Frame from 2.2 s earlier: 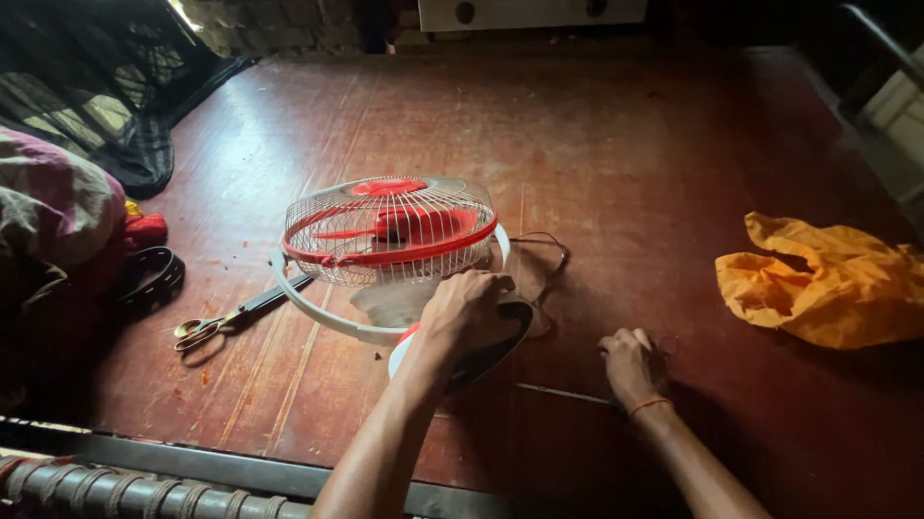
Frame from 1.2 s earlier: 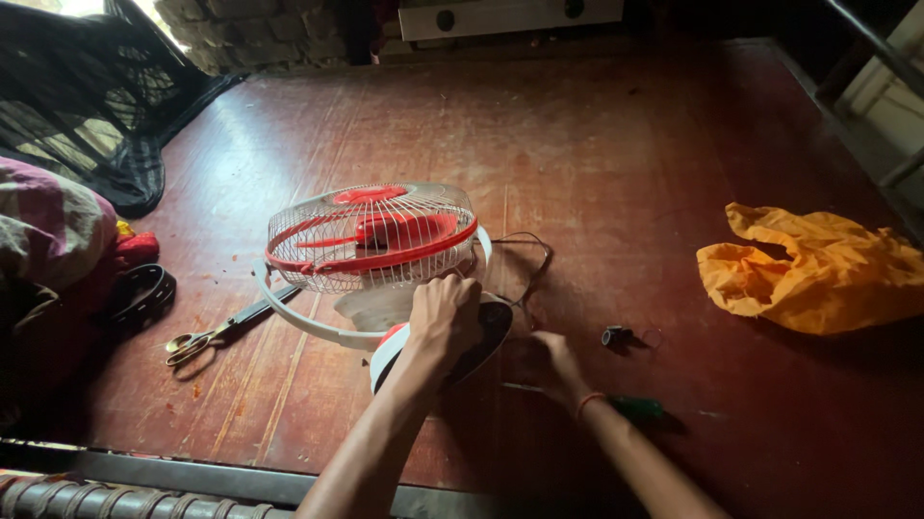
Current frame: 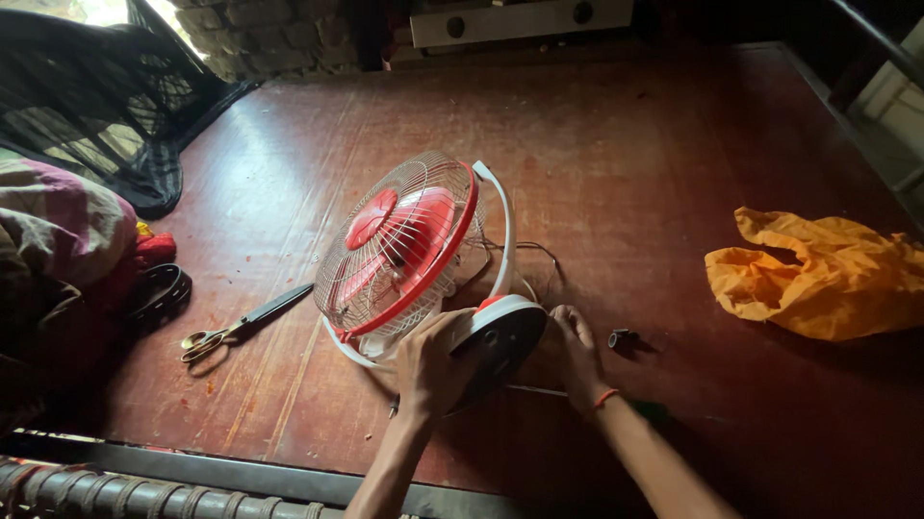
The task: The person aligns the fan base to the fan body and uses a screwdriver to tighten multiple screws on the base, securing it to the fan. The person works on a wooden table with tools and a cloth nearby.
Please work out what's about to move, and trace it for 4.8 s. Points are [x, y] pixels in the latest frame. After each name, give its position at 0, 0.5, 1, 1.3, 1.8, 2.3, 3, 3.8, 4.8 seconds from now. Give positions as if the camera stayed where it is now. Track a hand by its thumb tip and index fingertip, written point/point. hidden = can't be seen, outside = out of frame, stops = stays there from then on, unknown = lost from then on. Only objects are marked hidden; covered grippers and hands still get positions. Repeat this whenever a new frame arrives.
green-handled screwdriver: [569, 395] [569, 395] [569, 395] [569, 395] [569, 395] [569, 395] [569, 395] [569, 395] [597, 409]
left hand: [488, 338]/[474, 311] [511, 358]/[476, 307] [531, 316]/[528, 305] [525, 315]/[529, 301] [523, 325]/[527, 305] [520, 320]/[526, 306] [528, 324]/[529, 308] [530, 316]/[540, 313] [529, 306]/[525, 309]
right hand: [556, 310]/[545, 322] [549, 314]/[542, 322] [541, 329]/[540, 325] [535, 333]/[535, 329] [528, 333]/[539, 324] [528, 327]/[536, 318] [531, 324]/[539, 322] [532, 330]/[542, 322] [607, 407]/[608, 403]

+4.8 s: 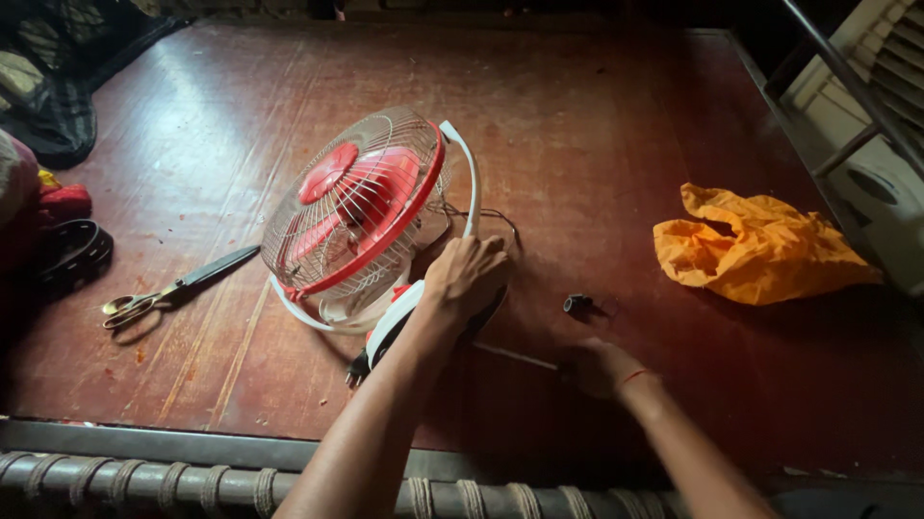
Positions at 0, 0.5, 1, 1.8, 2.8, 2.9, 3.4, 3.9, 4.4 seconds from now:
red and white table fan: [375, 238] [375, 232] [379, 231] [377, 232] [375, 230] [374, 228] [368, 216] [384, 206] [372, 224]
green-handled screwdriver: [554, 366] [583, 337] [575, 348] [566, 361] [568, 380] [572, 374] [561, 345] [564, 340] [558, 368]
left hand: [493, 267]/[489, 270] [492, 264]/[489, 270] [496, 264]/[490, 269] [497, 264]/[490, 269] [494, 270]/[491, 272] [493, 270]/[489, 271] [491, 244]/[489, 251] [491, 243]/[499, 245] [489, 266]/[493, 263]
right hand: [560, 366]/[561, 362] [597, 360]/[594, 341] [587, 365]/[585, 357] [570, 391]/[591, 368] [582, 409]/[598, 397] [586, 415]/[601, 394] [587, 362]/[583, 353] [579, 361]/[582, 351] [569, 406]/[574, 396]

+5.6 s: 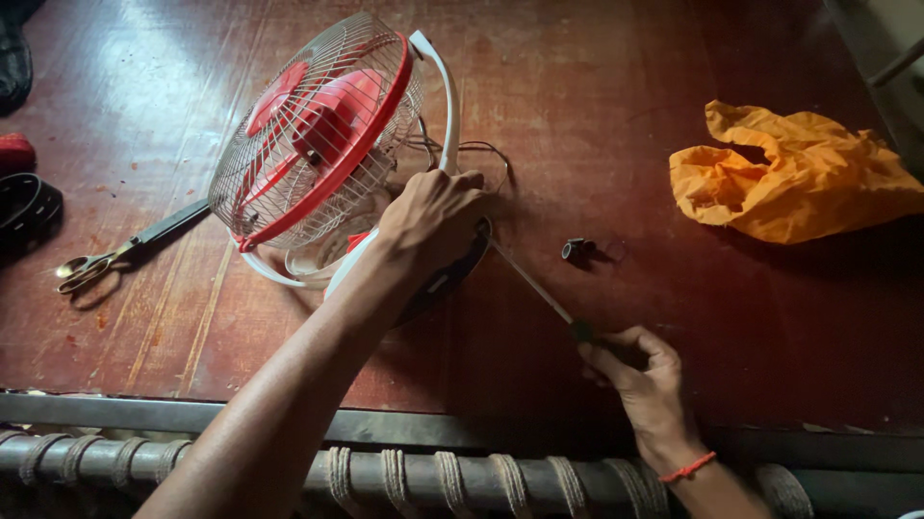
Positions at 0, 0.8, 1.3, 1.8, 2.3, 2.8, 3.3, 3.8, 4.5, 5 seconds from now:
green-handled screwdriver: [567, 317] [565, 313] [566, 314] [578, 305] [577, 300] [576, 301] [574, 302] [571, 303] stops
right hand: [588, 350]/[592, 347] [616, 333]/[598, 327] [616, 349]/[605, 360] [612, 341]/[613, 347] [631, 339]/[627, 338] [621, 341]/[620, 340] [617, 341]/[619, 338] [608, 345]/[615, 342] [607, 344]/[604, 361] [601, 345]/[611, 342]

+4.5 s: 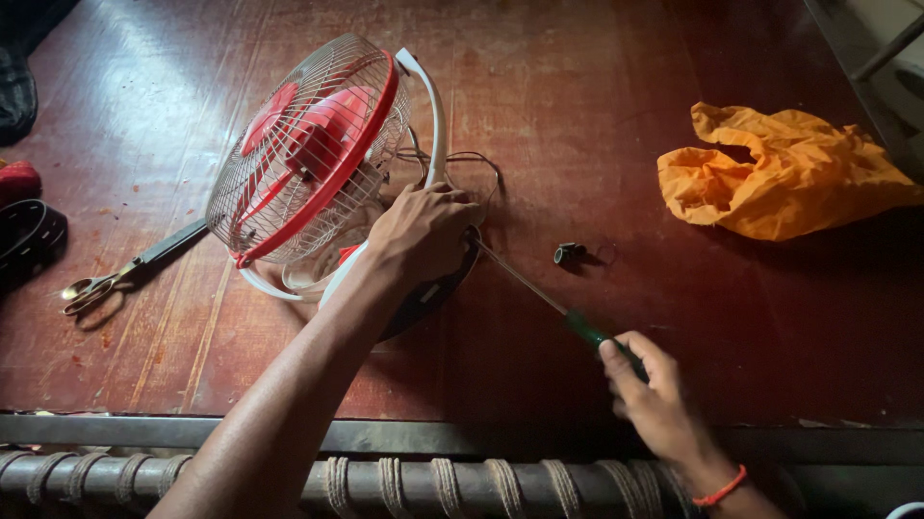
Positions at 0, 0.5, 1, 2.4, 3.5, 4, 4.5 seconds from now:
green-handled screwdriver: [563, 311] [562, 313] [556, 319] [551, 324] [566, 338] [565, 333] [540, 328]
left hand: [464, 232]/[466, 229] [465, 232]/[470, 225] [465, 235]/[469, 227] [467, 233]/[472, 232] [426, 209]/[421, 196] [347, 340]/[336, 299] [376, 307]/[353, 289]
right hand: [602, 347]/[601, 364] [595, 348]/[606, 344] [585, 360]/[595, 357] [563, 361]/[570, 338] [586, 359]/[596, 366] [589, 368]/[596, 357] [565, 362]/[560, 333]

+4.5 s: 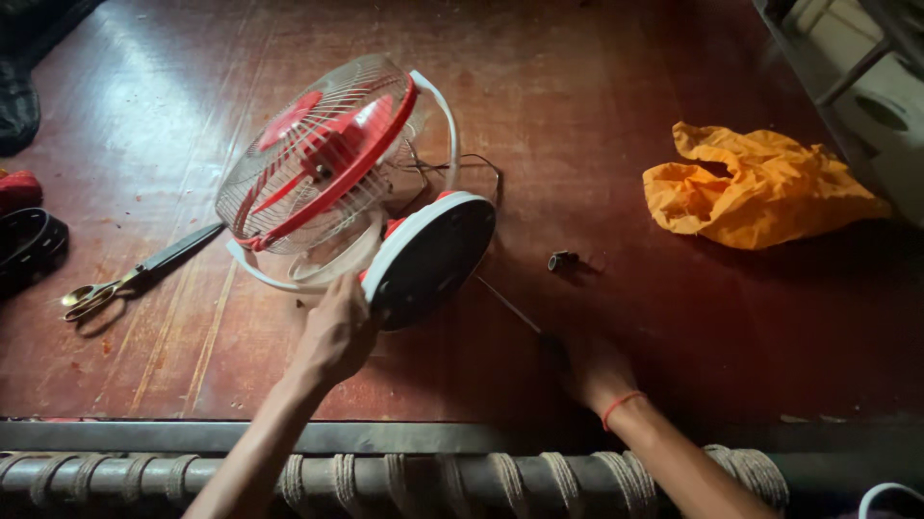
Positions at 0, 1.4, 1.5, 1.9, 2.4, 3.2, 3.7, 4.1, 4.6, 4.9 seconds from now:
red and white table fan: [354, 187] [365, 161] stops
green-handled screwdriver: [537, 330] [523, 316] [523, 316] [523, 316] [523, 316] [523, 316] [523, 316] [530, 318] [491, 347] [492, 351]
left hand: [382, 308]/[360, 291] [392, 281]/[395, 244] [397, 281]/[397, 243] [398, 283]/[397, 244] [395, 282]/[399, 248] [399, 294]/[407, 266] [394, 298]/[413, 280] [403, 293]/[412, 280] stops
right hand: [561, 363]/[556, 336] [428, 299]/[425, 294] [424, 298]/[422, 293] [425, 303]/[418, 291] [422, 300]/[419, 288] [416, 288]/[415, 283] [420, 292]/[416, 289] [541, 342]/[545, 332] [511, 365]/[515, 355] [511, 365]/[515, 351]

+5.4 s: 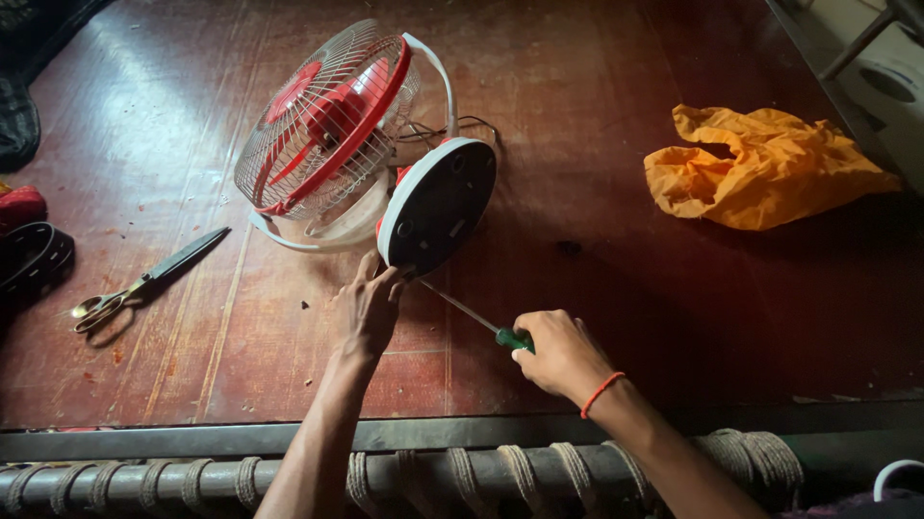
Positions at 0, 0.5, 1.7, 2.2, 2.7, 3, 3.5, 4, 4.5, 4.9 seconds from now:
red and white table fan: [358, 151] [359, 152] [360, 152] [357, 150] [358, 152] [353, 153] [353, 135] [357, 117] stops
green-handled screwdriver: [495, 330] [489, 332] [483, 343] [486, 333] [488, 330] [484, 329] [470, 304] [467, 267] [467, 265] [466, 273]
left hand: [405, 286]/[406, 270] [404, 287]/[407, 268] [404, 287]/[409, 269] [405, 287]/[408, 268] [405, 288]/[408, 269] [401, 285]/[404, 266] [395, 256]/[396, 240] [397, 226]/[397, 211] stops
right hand: [517, 354]/[517, 337] [509, 355]/[510, 340] [503, 360]/[499, 363] [501, 345]/[496, 341] [507, 350]/[511, 337] [504, 344]/[503, 334] [493, 319]/[489, 315] [488, 284]/[487, 279] [492, 293]/[497, 281] [494, 306]/[504, 291]

